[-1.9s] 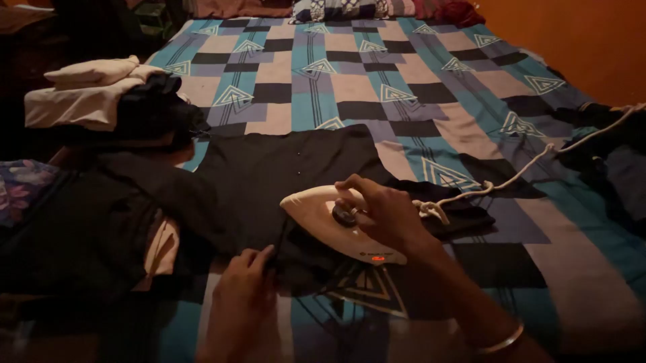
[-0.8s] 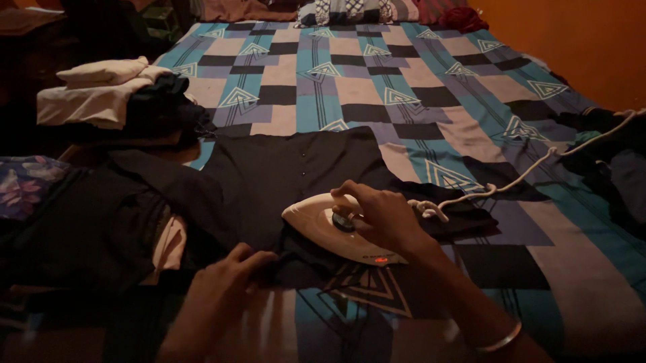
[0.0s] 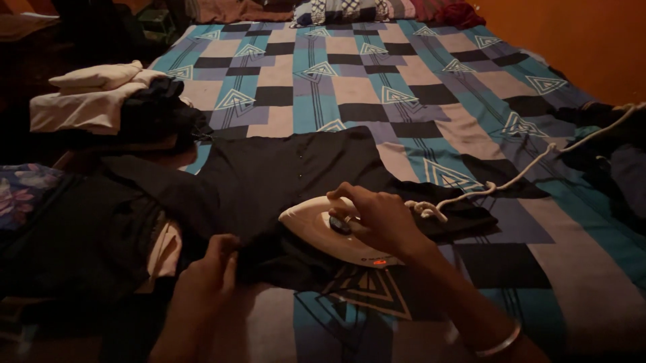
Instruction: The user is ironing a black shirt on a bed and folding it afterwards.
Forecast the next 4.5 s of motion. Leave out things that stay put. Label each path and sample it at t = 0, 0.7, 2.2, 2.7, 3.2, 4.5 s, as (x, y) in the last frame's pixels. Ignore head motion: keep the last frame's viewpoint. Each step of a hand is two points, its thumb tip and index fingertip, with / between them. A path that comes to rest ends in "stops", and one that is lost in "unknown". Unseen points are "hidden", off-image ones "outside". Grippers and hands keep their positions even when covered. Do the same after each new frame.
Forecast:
white electric iron: (339, 230) (342, 228) (322, 248) (311, 252) (301, 245) (271, 212)
black buttoned shirt: (281, 196) (283, 196) (289, 194) (286, 195) (285, 193) (324, 186)
left hand: (234, 257)/(229, 242) (269, 257)/(266, 247) (283, 312)/(279, 298) (246, 303)/(227, 298) (253, 314)/(238, 316) (213, 248)/(209, 263)
right hand: (334, 217)/(335, 197) (337, 212)/(341, 193) (322, 232)/(315, 209) (307, 234)/(302, 213) (293, 224)/(292, 208) (254, 183)/(245, 173)

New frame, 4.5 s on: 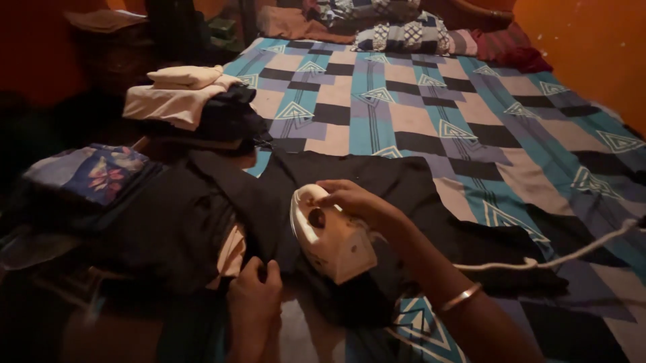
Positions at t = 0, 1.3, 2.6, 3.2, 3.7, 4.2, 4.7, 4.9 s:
white electric iron: (331, 234) (307, 181) (307, 174) (316, 179) (265, 200) (250, 172) (256, 171) (266, 177)
black buttoned shirt: (389, 217) (337, 215) (342, 223) (357, 231) (344, 238) (342, 227) (336, 227) (335, 232)
left hand: (272, 259)/(265, 273) (299, 234)/(280, 250) (253, 173)/(238, 172) (238, 167)/(214, 152) (205, 178)/(189, 163) (177, 163)/(180, 162) (184, 160)/(179, 162) (199, 176)/(177, 164)
right hand: (320, 203)/(311, 191) (299, 151)/(297, 152) (297, 154)/(292, 146) (313, 161)/(312, 138) (273, 185)/(264, 155) (242, 145)/(227, 139) (252, 145)/(242, 143) (247, 141)/(236, 138)

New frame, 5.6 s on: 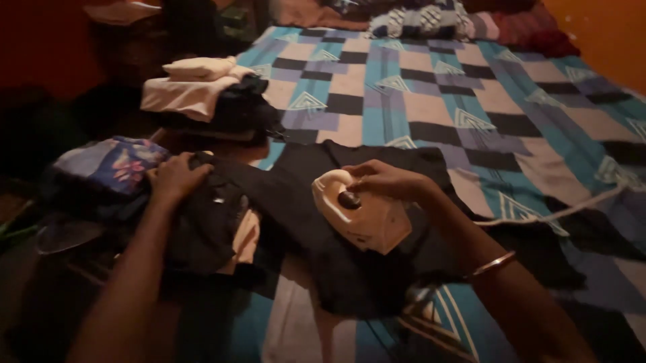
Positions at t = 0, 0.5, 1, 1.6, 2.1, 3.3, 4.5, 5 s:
white electric iron: (360, 212) (360, 249) (385, 310) (512, 283) (597, 199) (622, 193) (607, 195) (607, 195)
black buttoned shirt: (378, 232) (361, 199) (364, 216) (367, 220) (367, 220) (367, 220) (365, 223) (373, 222)
left hand: (213, 170)/(193, 158) (246, 166)/(229, 153) (243, 170)/(223, 158) (398, 219)/(388, 210) (483, 265)/(461, 230) (547, 270)/(527, 257) (450, 293)/(462, 277) (453, 294)/(460, 264)
right hand: (351, 189)/(337, 178) (351, 224)/(338, 213) (378, 286)/(359, 252) (516, 257)/(508, 238) (592, 216)/(622, 198) (584, 222)/(634, 215) (545, 239)/(561, 240) (565, 218)/(597, 211)

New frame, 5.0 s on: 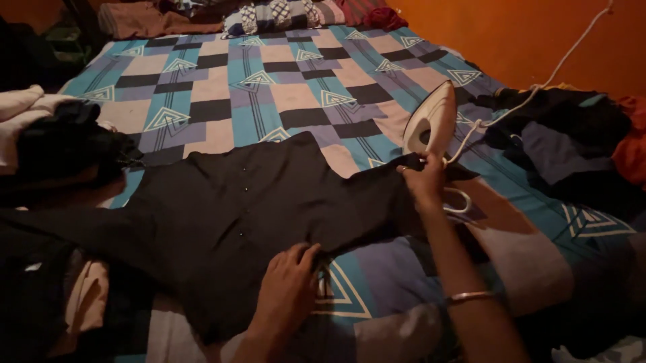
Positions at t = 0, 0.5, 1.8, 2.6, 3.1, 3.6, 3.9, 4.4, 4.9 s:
left hand: (316, 271)/(315, 241) (242, 246)/(221, 227) (273, 203)/(260, 192) outside outside (92, 250)/(62, 232) (84, 261)/(48, 245) (99, 259)/(77, 236) (124, 258)/(89, 240)
right hand: (400, 168)/(418, 155) (271, 250)/(256, 225) (318, 250)/(333, 216) outside (11, 270)/(25, 252) (84, 209)/(76, 204) (97, 245)/(100, 210) (133, 226)/(139, 216) (159, 217)/(170, 211)

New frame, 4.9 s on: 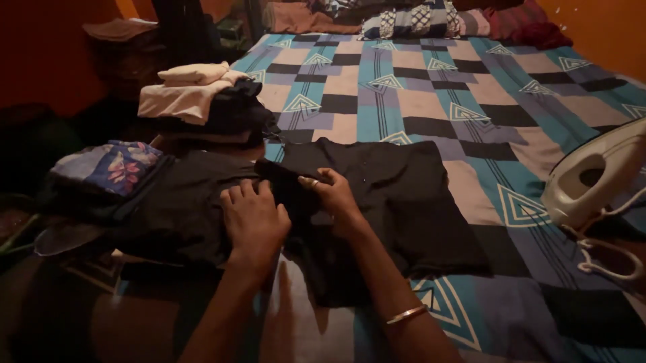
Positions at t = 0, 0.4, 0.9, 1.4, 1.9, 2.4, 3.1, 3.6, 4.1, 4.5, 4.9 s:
left hand: (279, 203)/(261, 181) (299, 145)/(278, 163) (331, 155)/(325, 159) (342, 237)/(340, 208) (294, 216)/(297, 198) (282, 218)/(280, 218) (272, 208)/(269, 186) (274, 234)/(278, 205) (279, 235)/(275, 202) (278, 231)/(280, 205) (271, 217)/(271, 215)
right hand: (304, 180)/(311, 178) (306, 177)/(298, 171) (360, 161)/(343, 155) (377, 197)/(369, 190) (335, 199)/(350, 190) (369, 198)/(375, 188) (367, 212)/(363, 191) (378, 205)/(378, 179) (380, 198)/(383, 172) (383, 200)/(383, 175) (387, 210)/(387, 186)

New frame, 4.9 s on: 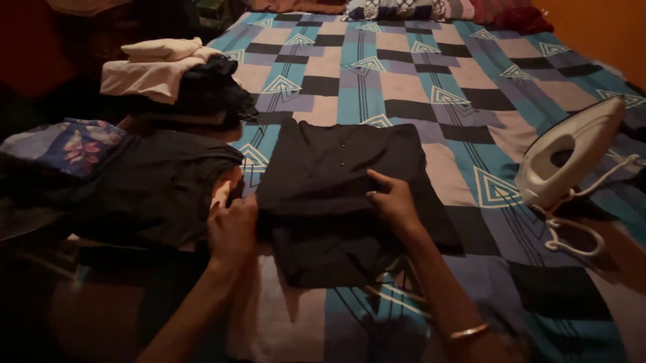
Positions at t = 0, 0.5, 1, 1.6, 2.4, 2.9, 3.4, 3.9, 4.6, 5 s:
black buttoned shirt: (346, 200) (345, 200) (341, 196) (339, 193) (340, 182) (341, 175) (345, 179) (342, 197) stops
left hand: (246, 204)/(246, 201) (248, 221)/(253, 219) (269, 236)/(260, 214) (284, 140)/(271, 148) (278, 125)/(269, 129) (280, 128)/(272, 131) (282, 121)/(267, 128) (296, 185)/(274, 162) (304, 215)/(279, 197) (426, 226)/(414, 197)
right hand: (367, 195)/(367, 170) (373, 215)/(374, 188) (339, 187)/(352, 165) (288, 138)/(304, 148) (291, 125)/(296, 117) (293, 130)/(297, 123) (302, 120)/(303, 110) (310, 206)/(307, 187) (344, 227)/(342, 197) (497, 223)/(492, 218)

